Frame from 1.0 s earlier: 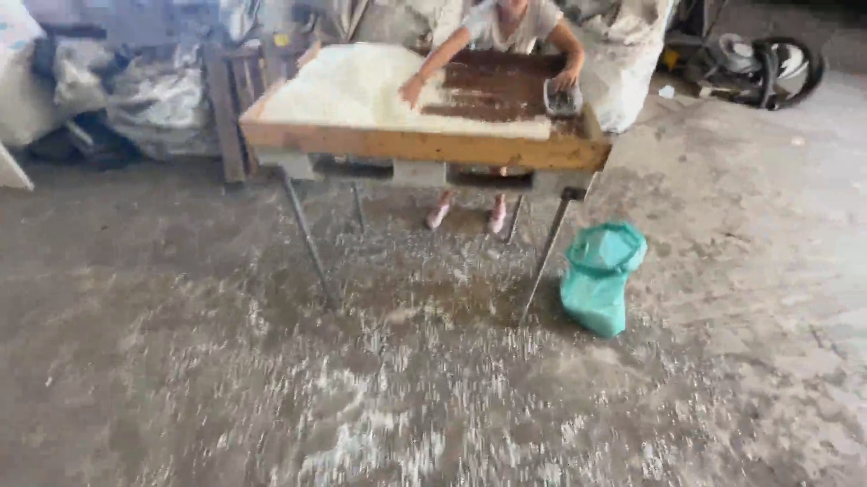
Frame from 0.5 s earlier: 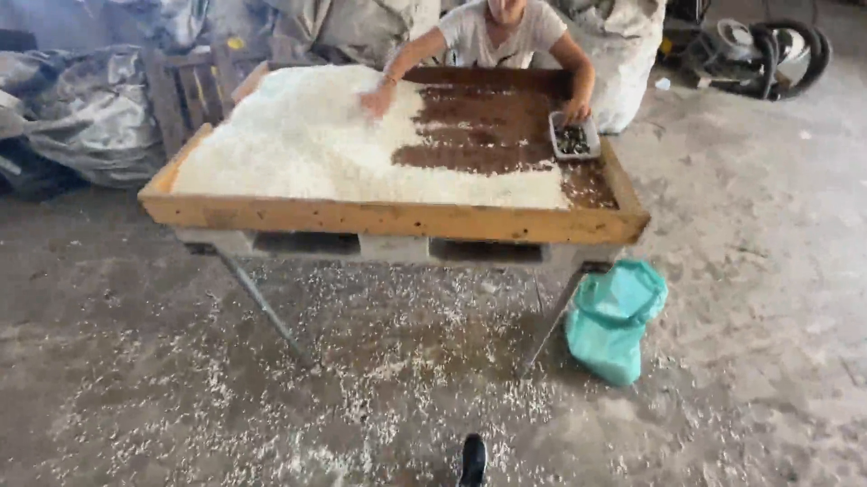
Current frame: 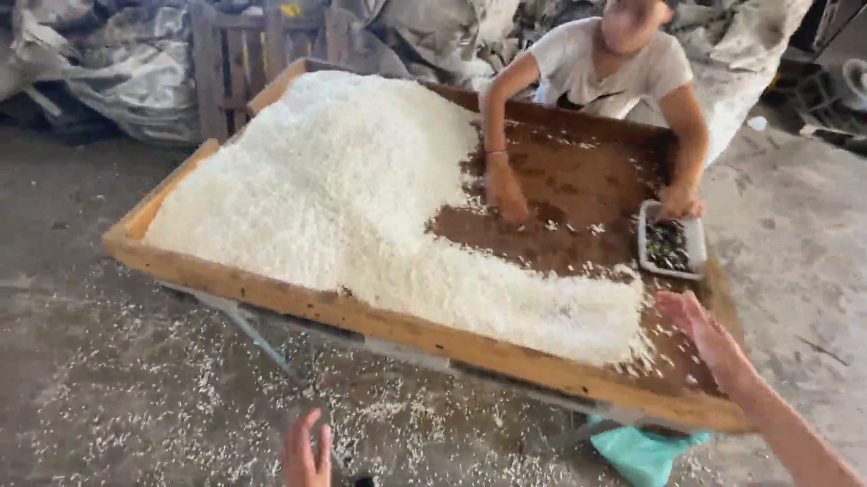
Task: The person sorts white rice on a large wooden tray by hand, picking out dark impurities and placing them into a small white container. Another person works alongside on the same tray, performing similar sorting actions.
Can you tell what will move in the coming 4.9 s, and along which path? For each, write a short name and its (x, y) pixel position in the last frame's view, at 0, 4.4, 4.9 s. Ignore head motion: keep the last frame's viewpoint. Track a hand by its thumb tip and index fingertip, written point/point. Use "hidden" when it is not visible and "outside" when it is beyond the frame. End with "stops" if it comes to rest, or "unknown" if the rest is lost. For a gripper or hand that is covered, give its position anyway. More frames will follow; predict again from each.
left hand: (321, 407)/(313, 389) (414, 127)/(416, 126) (415, 133)/(418, 127)

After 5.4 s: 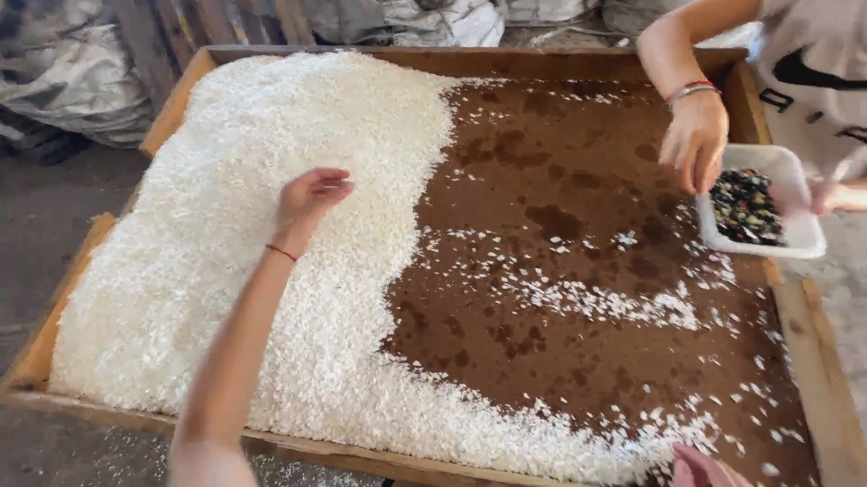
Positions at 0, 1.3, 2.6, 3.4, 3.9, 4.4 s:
small batch of white rice grains: (542, 441) (617, 456) (477, 433) (477, 433) (477, 433) (501, 441)
left hand: (348, 186)/(344, 174) (708, 418)/(707, 423) (379, 309)/(390, 267) (377, 298)/(378, 261) (349, 292)/(350, 251) (521, 412)/(552, 382)
right hand: (680, 464)/(671, 452) outside (475, 232)/(496, 214) (471, 288)/(486, 260) (451, 275)/(417, 286) outside/(770, 468)

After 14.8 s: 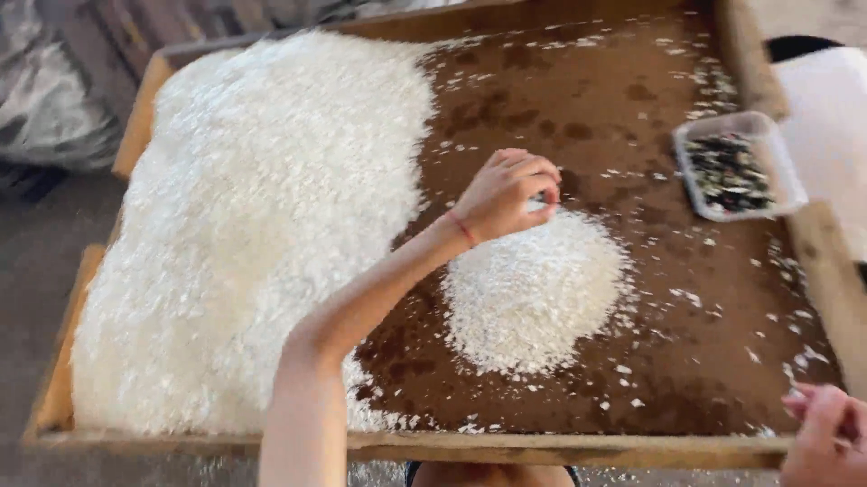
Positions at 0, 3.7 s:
left hand: (555, 201)/(549, 204) (371, 289)/(366, 290)

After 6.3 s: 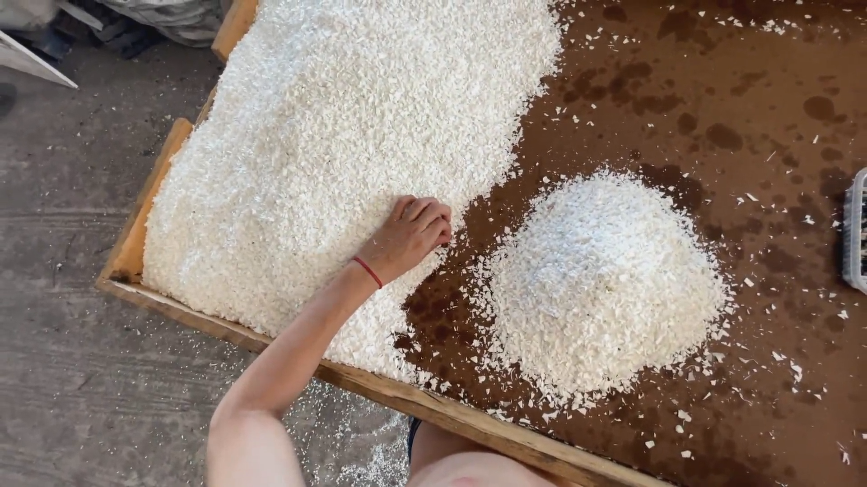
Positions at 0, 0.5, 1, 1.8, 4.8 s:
left hand: (448, 232)/(434, 236) (458, 218)/(459, 222) (728, 190)/(724, 206) outside (381, 302)/(385, 275)

